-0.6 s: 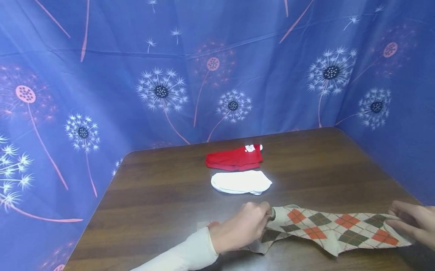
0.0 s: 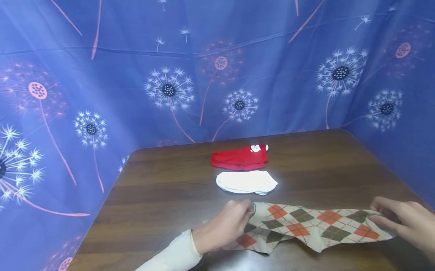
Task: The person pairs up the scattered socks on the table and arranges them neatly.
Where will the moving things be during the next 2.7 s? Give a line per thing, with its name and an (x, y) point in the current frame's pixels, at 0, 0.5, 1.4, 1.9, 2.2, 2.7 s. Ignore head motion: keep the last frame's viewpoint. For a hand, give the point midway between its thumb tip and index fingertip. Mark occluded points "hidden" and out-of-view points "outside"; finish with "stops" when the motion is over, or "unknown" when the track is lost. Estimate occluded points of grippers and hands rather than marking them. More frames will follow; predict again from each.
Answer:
beige argyle sock: (318, 227) (306, 224) (285, 224) (270, 225) (264, 226) (257, 229)
left hand: (258, 216) (248, 220) (226, 225) (214, 227) (208, 230) (204, 234)
right hand: (376, 218) (365, 218) (338, 212) (322, 211) (314, 211) (305, 215)

